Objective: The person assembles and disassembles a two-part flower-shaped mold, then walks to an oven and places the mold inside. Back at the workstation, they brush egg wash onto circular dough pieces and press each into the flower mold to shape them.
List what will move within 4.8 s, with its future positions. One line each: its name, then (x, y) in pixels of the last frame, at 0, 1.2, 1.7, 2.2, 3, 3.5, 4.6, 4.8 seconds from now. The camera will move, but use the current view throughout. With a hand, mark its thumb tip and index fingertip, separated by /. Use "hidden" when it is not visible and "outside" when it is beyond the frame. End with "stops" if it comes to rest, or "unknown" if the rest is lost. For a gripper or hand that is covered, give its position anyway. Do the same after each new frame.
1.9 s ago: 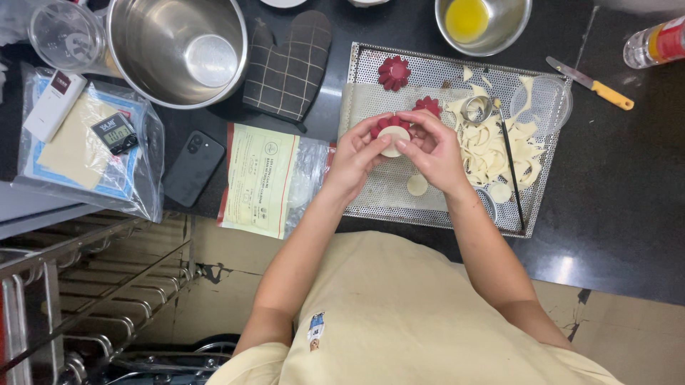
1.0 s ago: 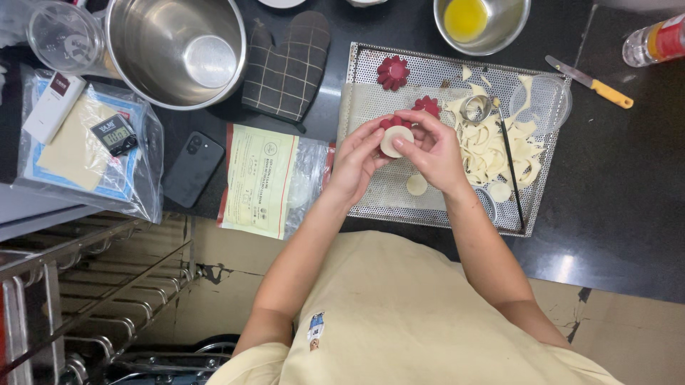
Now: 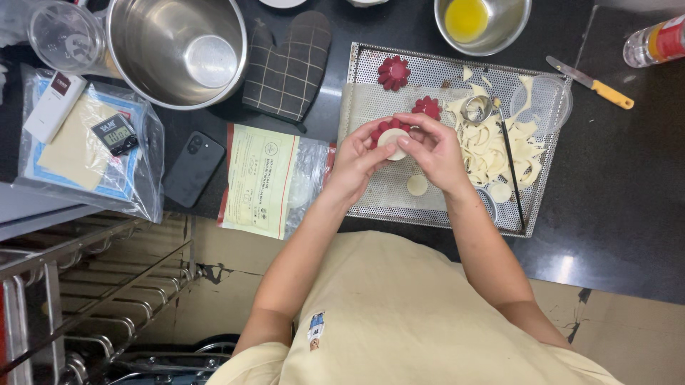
red flower-shaped mold: (391, 128) (361, 137) (367, 134) (373, 144) (413, 217) hidden hidden hidden
round dough piece: (394, 143) (364, 149) (372, 138) hidden hidden hidden hidden hidden
red flower-shaped mold: (393, 73) (394, 74) (389, 134) (382, 137) (413, 207) (383, 136) (376, 121) (376, 121)
round dough piece: (417, 185) (417, 185) (417, 185) (417, 185) (417, 185) (417, 185) (435, 122) (429, 128)
left hand: (390, 145)/(391, 120) (353, 143)/(362, 132) (350, 128)/(371, 119) (392, 151)/(385, 119) (406, 232)/(402, 206) (390, 143)/(381, 124) (433, 146)/(432, 103) (425, 132)/(426, 109)
right hand: (401, 140)/(396, 118) (387, 94)/(400, 55) (384, 160)/(394, 113) (387, 162)/(393, 120) (418, 222)/(425, 207) (430, 165)/(427, 154) (434, 128)/(443, 113) (434, 132)/(442, 108)

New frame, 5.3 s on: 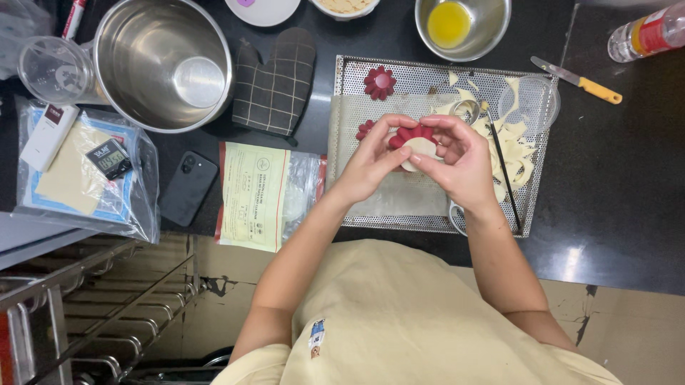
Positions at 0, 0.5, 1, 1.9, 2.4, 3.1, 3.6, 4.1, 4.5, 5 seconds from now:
red flower-shaped mold: (412, 139) (407, 142) (403, 145) (397, 147) (398, 145) (394, 148) (388, 145) (359, 148) (357, 149) (352, 146)
round dough piece: (418, 153) (415, 156) (411, 156) (407, 152) (408, 152) (404, 157) (394, 155) (365, 147) (365, 149) (359, 145)
left hand: (407, 148)/(412, 125) (404, 150)/(411, 130) (403, 155)/(407, 133) (399, 146)/(402, 132) (403, 150)/(402, 136) (404, 155)/(400, 141) (392, 157)/(389, 138) (374, 150)/(363, 135) (372, 149)/(363, 134) (367, 145)/(358, 132)
right hand: (418, 157)/(423, 125) (416, 152)/(419, 123) (408, 157)/(414, 128) (409, 161)/(412, 124) (413, 149)/(412, 124) (413, 147)/(409, 129) (407, 158)/(401, 128) (387, 100)/(405, 63) (380, 99)/(390, 69) (383, 98)/(396, 64)

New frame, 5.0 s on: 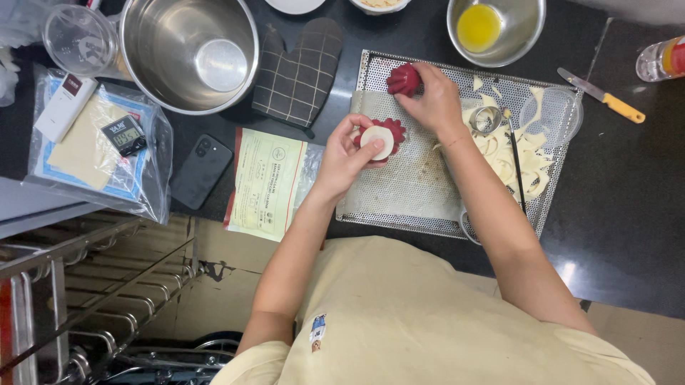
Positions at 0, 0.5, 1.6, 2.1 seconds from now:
red flower-shaped mold: (370, 143) (372, 140) (379, 147) (385, 148)
round dough piece: (377, 142) (380, 140) (388, 151) (395, 149)
red flower-shaped mold: (404, 79) (457, 93) (473, 125) (448, 147)
left hand: (381, 143)/(373, 129) (386, 149)/(374, 127) (393, 152)/(384, 134) (368, 135)/(388, 127)
right hand: (399, 97)/(416, 64) (443, 114)/(459, 78) (458, 145)/(475, 104) (429, 167)/(460, 120)

